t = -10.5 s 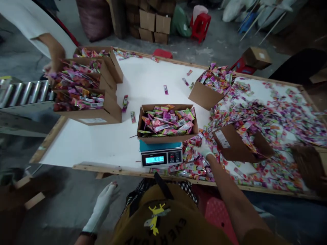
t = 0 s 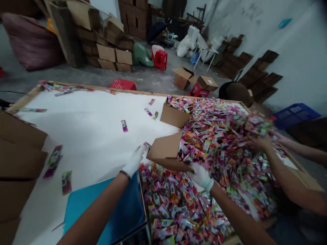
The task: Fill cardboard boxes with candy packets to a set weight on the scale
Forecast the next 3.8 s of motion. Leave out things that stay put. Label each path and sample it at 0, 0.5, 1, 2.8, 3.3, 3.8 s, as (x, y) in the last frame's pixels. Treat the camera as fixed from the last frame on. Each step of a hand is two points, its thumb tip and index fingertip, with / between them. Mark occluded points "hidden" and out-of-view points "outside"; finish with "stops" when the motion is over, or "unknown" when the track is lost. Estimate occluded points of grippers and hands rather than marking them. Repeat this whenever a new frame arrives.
open cardboard box of candy: (171, 153) (146, 199) outside stops
right hand: (188, 172)/(186, 172) (157, 238)/(153, 236) outside (102, 232)/(101, 232) outside/(197, 211) (128, 237)/(128, 220)

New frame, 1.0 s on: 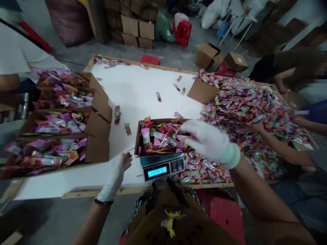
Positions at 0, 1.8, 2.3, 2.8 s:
right hand: (181, 139)/(175, 131) (178, 130)/(177, 131) (231, 138)/(231, 129) (188, 139)/(184, 135)

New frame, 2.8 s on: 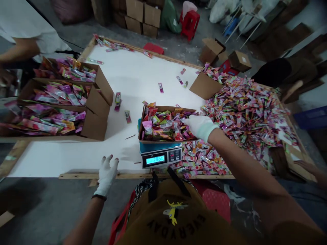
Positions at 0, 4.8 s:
open cardboard box of candy: (208, 82) (169, 128)
left hand: (116, 158)/(112, 156) (133, 135)/(133, 136)
right hand: (190, 127)/(186, 124) (194, 138)/(187, 136)

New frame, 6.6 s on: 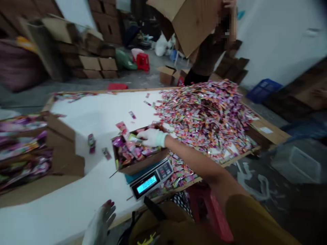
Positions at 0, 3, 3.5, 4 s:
left hand: (104, 205)/(106, 205) (105, 225)/(111, 222) (109, 214)/(115, 211) (108, 221)/(113, 218)
right hand: (141, 143)/(137, 141) (166, 134)/(167, 136) (175, 136)/(176, 132) (166, 142)/(164, 140)

